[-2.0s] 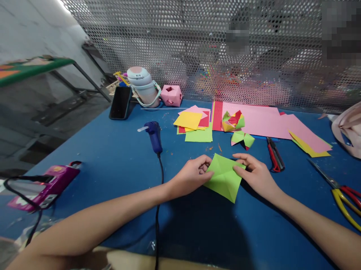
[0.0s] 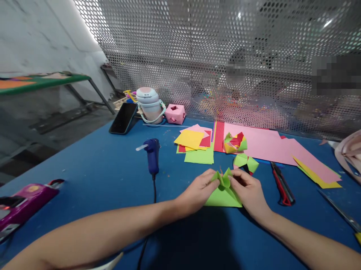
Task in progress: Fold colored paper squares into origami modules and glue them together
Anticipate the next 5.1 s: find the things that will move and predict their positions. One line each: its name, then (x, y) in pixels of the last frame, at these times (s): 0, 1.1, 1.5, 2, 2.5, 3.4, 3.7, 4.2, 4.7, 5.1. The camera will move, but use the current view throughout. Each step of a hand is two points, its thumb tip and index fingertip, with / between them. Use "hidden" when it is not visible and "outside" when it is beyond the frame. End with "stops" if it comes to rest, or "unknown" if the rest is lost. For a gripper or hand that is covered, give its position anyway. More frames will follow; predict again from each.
green origami paper square: (223, 191) (224, 193) (227, 192) (223, 198) (221, 199) (219, 199) (219, 201) (222, 202) (223, 201) (222, 199)
left hand: (221, 180)/(226, 188) (225, 181)/(225, 186) (227, 184)/(229, 187) (221, 184)/(228, 191) (217, 189)/(227, 192) (224, 194)/(226, 190) (223, 191)/(223, 193) (218, 190)/(222, 193) (221, 190)/(224, 191) (222, 185)/(223, 193)
right hand: (228, 177)/(225, 179) (230, 179)/(227, 182) (229, 182)/(227, 180) (231, 189)/(221, 188) (233, 194)/(221, 191) (231, 199)/(219, 192) (231, 202)/(217, 198) (227, 189)/(223, 193) stops

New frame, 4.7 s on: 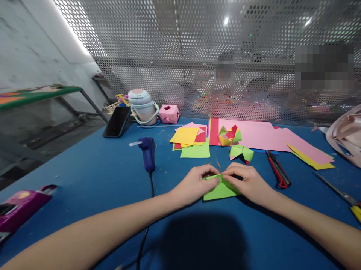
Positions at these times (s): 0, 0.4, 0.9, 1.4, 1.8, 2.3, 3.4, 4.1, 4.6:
left hand: (218, 179)/(222, 180) (219, 174)/(221, 183) (215, 176)/(224, 177) (220, 179)/(226, 181) (222, 182)/(226, 184) (219, 183)/(221, 183) (219, 181)/(224, 186) stops

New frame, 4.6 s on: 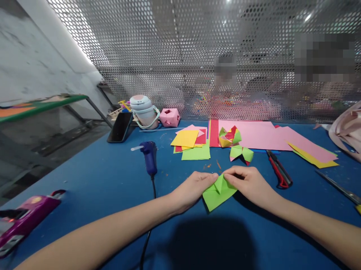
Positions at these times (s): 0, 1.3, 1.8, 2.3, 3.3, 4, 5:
green origami paper square: (219, 193) (219, 195) (220, 201) (217, 206) (219, 195) (216, 194) (220, 193)
left hand: (220, 175)/(225, 187) (219, 181)/(220, 190) (220, 187)/(220, 193) (223, 194)/(218, 199) (215, 187)/(223, 189) (218, 185)/(215, 188) (213, 184)/(207, 183)
right hand: (226, 176)/(222, 181) (225, 180)/(221, 185) (225, 181)/(222, 190) (220, 189)/(222, 198) (224, 181)/(223, 189) (224, 178)/(217, 178) (228, 182)/(222, 187)

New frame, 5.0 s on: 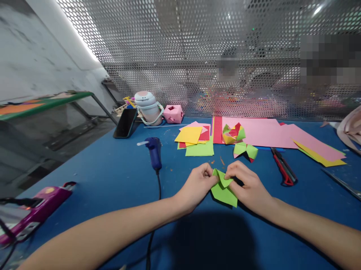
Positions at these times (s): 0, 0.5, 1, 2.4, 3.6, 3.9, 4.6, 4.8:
green origami paper square: (224, 189) (224, 189) (226, 189) (225, 191) (224, 190) (225, 189) (226, 196) (227, 198)
left hand: (217, 179)/(211, 179) (218, 180)/(212, 179) (220, 181)/(212, 181) (221, 182)/(212, 182) (222, 177)/(213, 180) (223, 179)/(213, 180) (226, 182)/(213, 184) (227, 182)/(214, 185)
right hand: (231, 178)/(226, 183) (227, 177)/(226, 178) (225, 178)/(226, 179) (229, 182)/(230, 184) (223, 178)/(212, 174) (224, 178)/(213, 176) (224, 179)/(212, 180) (223, 179)/(218, 186)

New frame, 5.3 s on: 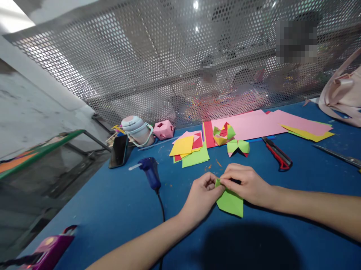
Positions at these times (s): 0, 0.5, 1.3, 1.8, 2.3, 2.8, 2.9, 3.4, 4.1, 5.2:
green origami paper square: (230, 200) (228, 195) (227, 192) (229, 192) (226, 186) (227, 184) (228, 186) (218, 178) (219, 185) (222, 187)
left hand: (228, 183)/(218, 188) (227, 181)/(218, 188) (223, 179)/(215, 185) (222, 179)/(224, 178) (216, 175)/(220, 178) (219, 180)/(211, 187) (221, 182)/(212, 188) (219, 178)/(219, 173) (220, 179)/(223, 180) (216, 175)/(224, 171)
right hand: (222, 180)/(222, 186) (224, 178)/(220, 181) (225, 177)/(222, 180) (225, 178)/(224, 181) (225, 176)/(227, 181) (225, 171)/(222, 175) (224, 172)/(223, 176) (224, 172)/(228, 173) (226, 180)/(223, 185) (220, 178)/(230, 185)

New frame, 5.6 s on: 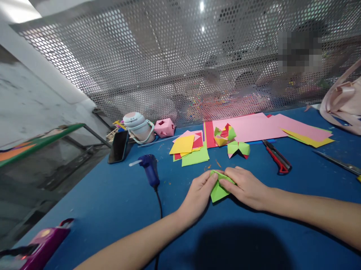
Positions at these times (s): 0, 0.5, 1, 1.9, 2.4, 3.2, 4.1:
left hand: (219, 174)/(227, 173) (216, 173)/(222, 168) (215, 172)/(224, 172) (216, 172)/(223, 178) (219, 174)/(226, 176) (222, 184)/(227, 180) (219, 177)/(221, 174)
right hand: (220, 179)/(227, 186) (223, 174)/(225, 180) (223, 173)/(223, 179) (226, 178)/(216, 175) (226, 178)/(217, 176) (224, 180)/(218, 180) (223, 176)/(222, 180)

